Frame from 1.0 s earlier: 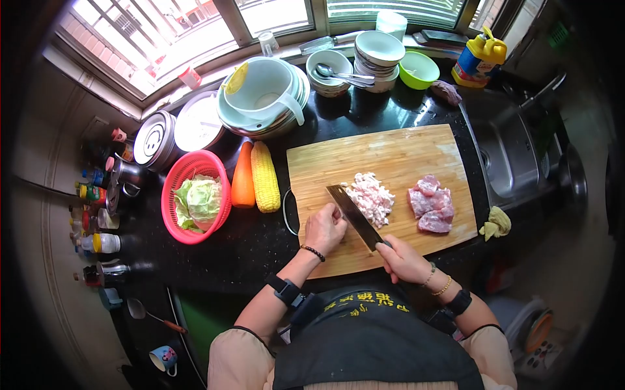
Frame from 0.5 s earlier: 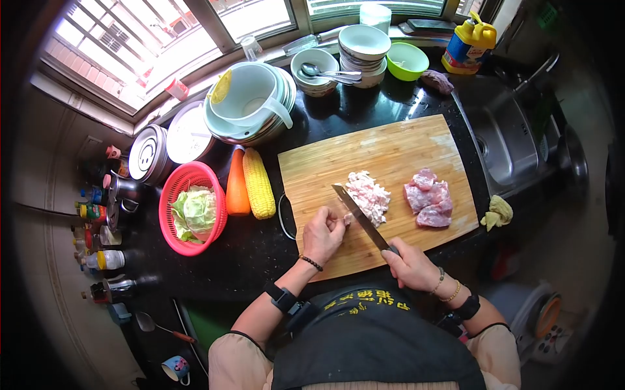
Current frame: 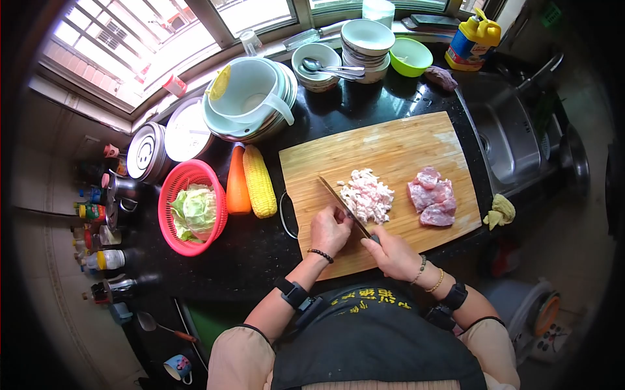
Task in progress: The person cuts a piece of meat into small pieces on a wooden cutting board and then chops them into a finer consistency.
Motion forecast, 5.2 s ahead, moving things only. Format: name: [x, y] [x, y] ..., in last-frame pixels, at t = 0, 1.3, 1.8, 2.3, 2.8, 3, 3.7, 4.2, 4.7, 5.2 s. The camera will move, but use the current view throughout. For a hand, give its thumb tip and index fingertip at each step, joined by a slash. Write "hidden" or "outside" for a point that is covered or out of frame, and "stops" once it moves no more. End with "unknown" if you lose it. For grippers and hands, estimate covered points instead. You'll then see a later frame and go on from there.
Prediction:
cleaver with dark handle: [348, 210] [354, 218] [351, 212] [365, 229] [351, 218] [362, 233] [353, 223] [366, 228] [345, 218] [352, 226]
small strip of fatty pork: [347, 218] [345, 220] [346, 218] [346, 217] [345, 218] [344, 219] [339, 214] [335, 211] hidden hidden
left hand: [349, 214]/[341, 220] [346, 219]/[340, 218] [347, 217]/[341, 221] [348, 217]/[343, 226] [346, 217]/[340, 220] [345, 218]/[341, 222] [344, 217]/[340, 218] [333, 211]/[330, 213] stops
right hand: [364, 241]/[374, 241] [374, 252]/[381, 255] [371, 242]/[377, 249] [385, 264]/[392, 266] [370, 254]/[378, 248] [384, 267]/[391, 263] [374, 255]/[380, 254] [389, 255]/[393, 262] [366, 250]/[376, 246] [375, 258]/[384, 254]

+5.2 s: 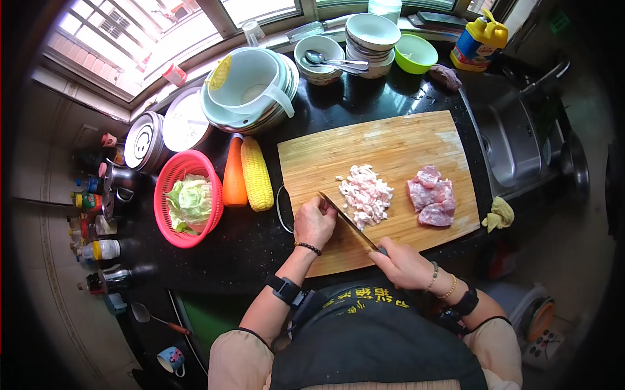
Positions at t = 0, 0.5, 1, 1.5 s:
cleaver with dark handle: [350, 222] [354, 226] [350, 215] [384, 191]
right hand: [372, 256]/[380, 252] [380, 256]/[386, 265] [373, 250]/[378, 256] [394, 227]/[408, 226]

